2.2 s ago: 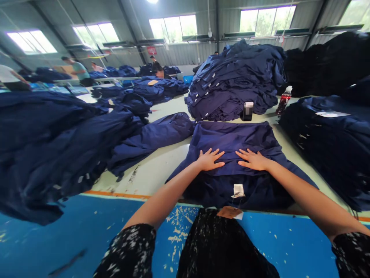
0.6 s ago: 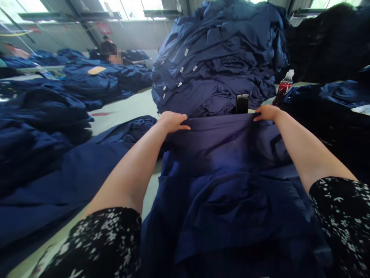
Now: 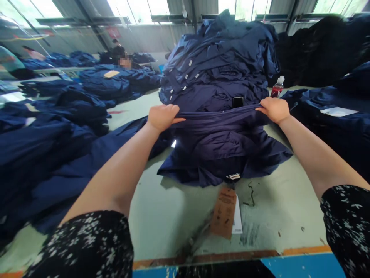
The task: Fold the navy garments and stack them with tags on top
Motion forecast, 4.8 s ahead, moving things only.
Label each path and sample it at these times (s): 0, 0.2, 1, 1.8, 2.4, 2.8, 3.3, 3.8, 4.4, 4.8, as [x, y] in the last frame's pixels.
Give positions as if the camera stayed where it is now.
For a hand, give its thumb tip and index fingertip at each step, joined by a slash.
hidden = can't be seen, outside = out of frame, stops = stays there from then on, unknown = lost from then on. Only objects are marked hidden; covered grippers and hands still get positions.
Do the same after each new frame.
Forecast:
navy garment with brown hang tag: [223, 143] [226, 148] [227, 155] [228, 156] [229, 156] [228, 155] [226, 156] [230, 156] [230, 156] [234, 156]
left hand: [184, 117]/[176, 115] [180, 128]/[171, 127] [187, 177]/[181, 178] [224, 179]/[228, 179] [231, 173]/[230, 173] [228, 175]/[231, 170] [231, 176]/[231, 174] [228, 177]/[230, 173] [226, 173]/[224, 163] [178, 154]/[178, 151]
right hand: [256, 107]/[262, 106] [267, 117]/[270, 116] [270, 170]/[268, 163] [242, 170]/[238, 168] [247, 166]/[241, 168] [237, 174]/[237, 169] [241, 173]/[237, 173] [248, 174]/[244, 173] [242, 174]/[236, 163] [242, 173]/[236, 165]

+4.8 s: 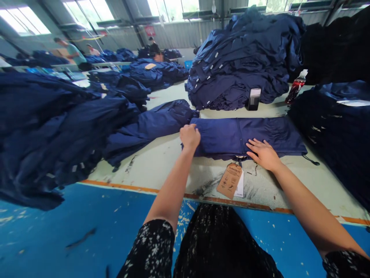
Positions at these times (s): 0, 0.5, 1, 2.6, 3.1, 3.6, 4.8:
navy garment with brown hang tag: [243, 137] [240, 136] [238, 137] [237, 156] [236, 156] [236, 155] [241, 151]
left hand: [197, 129]/[197, 128] [188, 129]/[183, 128] [205, 139]/[204, 133] unknown
right hand: [248, 152]/[244, 145] [249, 150]/[245, 146] [249, 148]/[247, 140] [284, 128]/[289, 130] [290, 123]/[291, 125] [289, 126]/[290, 124] [274, 172]/[266, 164]

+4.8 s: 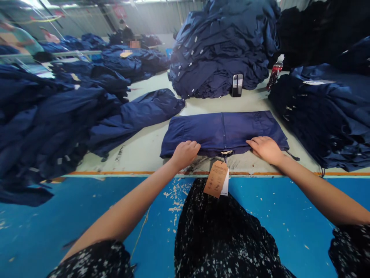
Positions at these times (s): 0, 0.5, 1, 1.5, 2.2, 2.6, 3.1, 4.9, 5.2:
navy garment with brown hang tag: [224, 133] [223, 132] [223, 122] [228, 138] [224, 146] [224, 146] [229, 146] [224, 144] [212, 149]
left hand: [195, 152]/[198, 151] [196, 156]/[199, 145] [187, 118]/[188, 119] [192, 108]/[187, 110] [204, 135]/[203, 125] [200, 135]/[200, 127] [168, 132]/[166, 141] [212, 132]/[212, 123] [204, 138]/[194, 132]
right hand: [253, 147]/[246, 142] [246, 149]/[244, 138] [255, 117]/[258, 116] [253, 106]/[255, 108] [236, 133]/[235, 125] [259, 123]/[257, 120] unknown

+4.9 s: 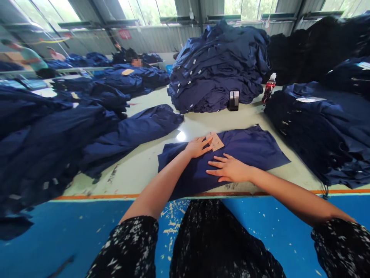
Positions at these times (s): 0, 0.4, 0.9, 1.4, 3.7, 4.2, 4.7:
navy garment with brown hang tag: [224, 161] [212, 166] [225, 159] [228, 147] [227, 146] [222, 138] [251, 99]
left hand: [211, 148]/[211, 138] [204, 154]/[193, 148] [215, 144]/[211, 135] [215, 140]/[208, 145] [186, 139]/[182, 139] [192, 130]/[187, 123] [222, 75]/[216, 65]
right hand: [219, 181]/[207, 173] [237, 156]/[225, 163] [226, 172]/[220, 166] [245, 150]/[244, 150] [255, 135]/[259, 136] [256, 136]/[261, 129] unknown

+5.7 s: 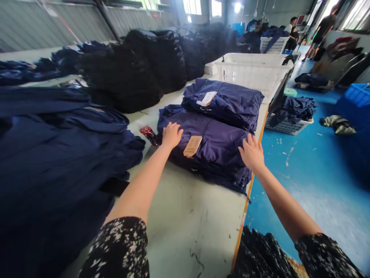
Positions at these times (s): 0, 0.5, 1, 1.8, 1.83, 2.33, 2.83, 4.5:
navy garment with brown hang tag: [208, 141] [209, 142] [206, 139] [206, 155] stops
left hand: [182, 130]/[181, 125] [192, 127]/[187, 121] [190, 130]/[182, 124] [163, 204]/[154, 184] [162, 210]/[153, 190] [170, 252]/[158, 239] outside unknown
right hand: [239, 147]/[242, 139] [226, 145]/[230, 134] [224, 148]/[228, 136] [185, 188]/[182, 170] [183, 192]/[179, 175] [176, 234]/[166, 221] [184, 257]/[172, 243] [182, 240]/[176, 229]

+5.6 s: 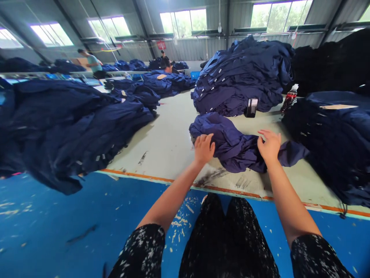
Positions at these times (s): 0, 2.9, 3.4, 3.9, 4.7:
crumpled navy garment: [213, 133] [178, 136] [159, 137] stops
crumpled navy garment with white tag: [257, 152] [284, 133] hidden hidden [236, 139]
left hand: [214, 144]/[214, 135] [201, 143]/[201, 137] [193, 139]/[193, 133] [223, 136]/[221, 130] [231, 147]/[228, 151]
right hand: [258, 137]/[254, 133] [299, 114]/[296, 115] unknown

